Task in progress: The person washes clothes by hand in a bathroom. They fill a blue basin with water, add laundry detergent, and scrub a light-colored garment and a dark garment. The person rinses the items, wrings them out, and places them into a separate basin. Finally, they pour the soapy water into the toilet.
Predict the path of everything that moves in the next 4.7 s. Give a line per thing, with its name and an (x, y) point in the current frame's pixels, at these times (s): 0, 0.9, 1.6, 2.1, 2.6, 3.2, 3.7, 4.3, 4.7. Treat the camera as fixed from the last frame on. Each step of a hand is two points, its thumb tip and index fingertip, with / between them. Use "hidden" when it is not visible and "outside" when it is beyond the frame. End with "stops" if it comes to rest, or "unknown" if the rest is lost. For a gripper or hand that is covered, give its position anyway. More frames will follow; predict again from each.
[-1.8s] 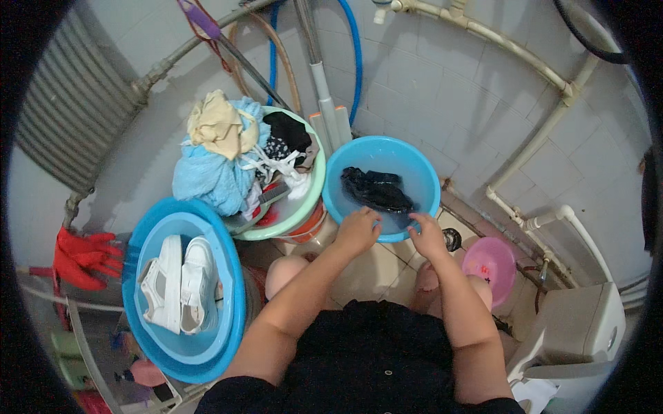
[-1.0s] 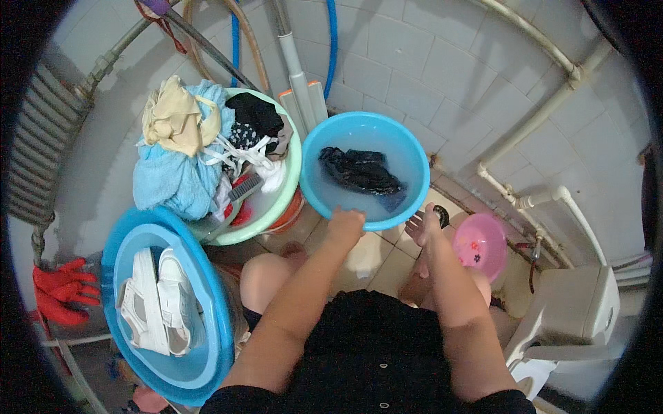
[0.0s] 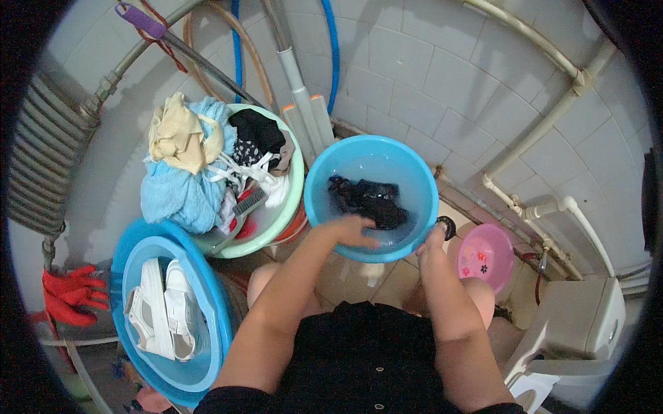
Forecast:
wet black garment: (369, 202) (384, 194) (383, 206) (371, 217) (364, 177) (369, 199) (349, 196) (378, 196) (376, 206)
left hand: (372, 241)/(369, 221) (372, 180)/(373, 175) (369, 184)/(366, 188) (364, 200)/(346, 197) (361, 177)/(375, 178) (360, 228)/(361, 212) (348, 166)/(369, 173) (361, 195)/(348, 184) (363, 218)/(356, 209)
right hand: (433, 213)/(425, 212) (408, 167)/(384, 176) (395, 179)/(408, 175) (382, 210)/(388, 202) (352, 201)/(357, 201) (385, 227)/(390, 191) (344, 225)/(357, 215) (392, 190)/(408, 173) (393, 216)/(392, 199)

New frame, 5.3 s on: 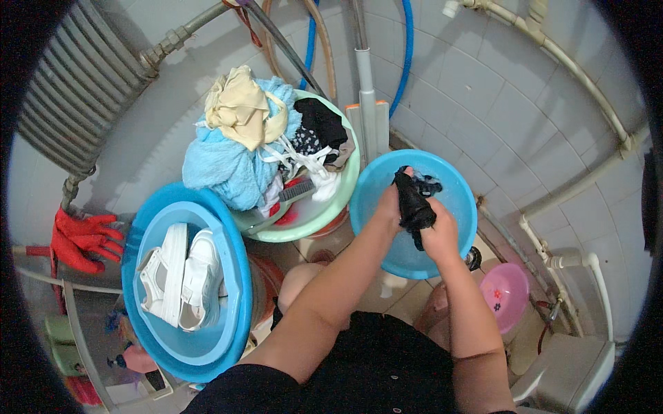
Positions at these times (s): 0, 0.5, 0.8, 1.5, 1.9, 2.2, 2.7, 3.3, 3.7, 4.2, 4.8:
blue plastic wash basin: (413, 214) (413, 214) (413, 214) (413, 214) (413, 214) (413, 214) (413, 214) (411, 211) (407, 211) (415, 216) (432, 248)
wet black garment: (414, 204) (430, 206) (429, 208) (411, 206) (320, 151) (325, 171) (306, 177) stops
left hand: (409, 167)/(421, 178) (409, 167)/(428, 178) (408, 168)/(400, 175) (393, 161)/(395, 166) (308, 132)/(284, 127) (337, 170)/(321, 141) (345, 177)/(349, 165) (352, 199)/(353, 190) (356, 208)/(344, 203) (363, 198)/(359, 192) (403, 202)/(402, 191)
right hand: (420, 221)/(421, 201) (446, 200)/(437, 196) (454, 209)/(449, 188) (421, 212)/(421, 183) (389, 215)/(397, 177) (383, 228)/(386, 198) (399, 229)/(405, 207) (463, 224)/(479, 207) (463, 213)/(464, 211) (472, 220)/(467, 220) (465, 283)/(461, 279)

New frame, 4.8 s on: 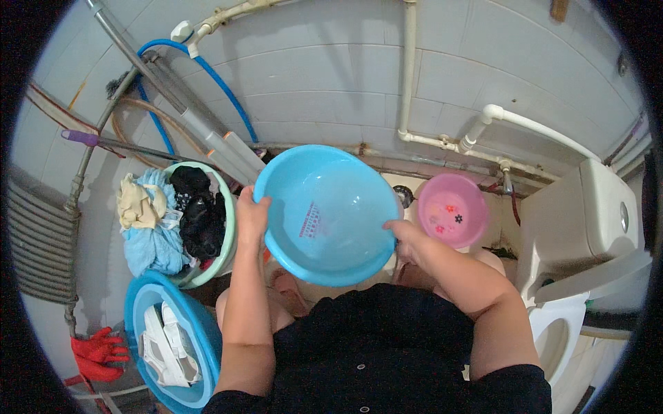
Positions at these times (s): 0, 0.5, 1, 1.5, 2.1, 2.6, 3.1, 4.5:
blue plastic wash basin: (326, 215) (318, 216) (394, 221) (513, 386) outside (552, 409) (557, 404) (456, 222)
left hand: (264, 199)/(261, 192) (250, 195)/(248, 189) (262, 162)/(267, 142) (485, 357)/(512, 275) (517, 399)/(509, 401) (511, 396)/(504, 401) (512, 382)/(509, 384) (350, 208)/(343, 192)
right hand: (381, 223)/(383, 222) (381, 227)/(379, 226) (519, 244)/(507, 225) outside/(566, 389) unknown

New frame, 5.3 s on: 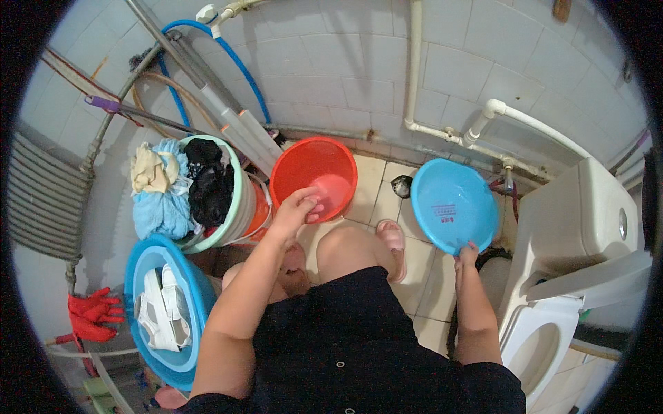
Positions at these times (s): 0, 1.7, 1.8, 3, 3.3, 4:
blue plastic wash basin: (454, 207) (403, 226) stops
pair of white sneakers: hidden (152, 322) (150, 322) (155, 316) (152, 310) (90, 299)
left hand: (313, 198)/(316, 189) (164, 322)/(146, 317) (166, 320)/(145, 313) (179, 320)/(172, 308) (174, 309)/(174, 308) (112, 281)/(108, 267)
right hand: (461, 248)/(468, 241) (204, 296)/(192, 267) (203, 297)/(192, 265) (201, 298)/(190, 278) (202, 298)/(191, 281) (154, 311)/(159, 268)

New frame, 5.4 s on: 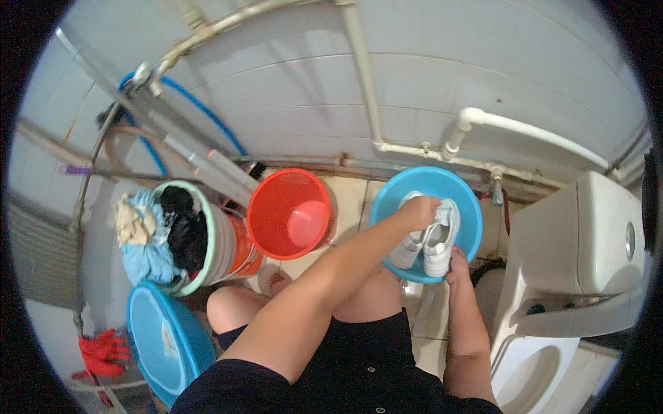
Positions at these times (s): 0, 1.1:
blue plastic wash basin: (426, 223) (248, 359)
pair of white sneakers: (426, 234) (248, 360)
left hand: (436, 213)/(439, 207) (192, 346)/(166, 324)
right hand: (451, 248)/(447, 244) (183, 339)/(175, 332)

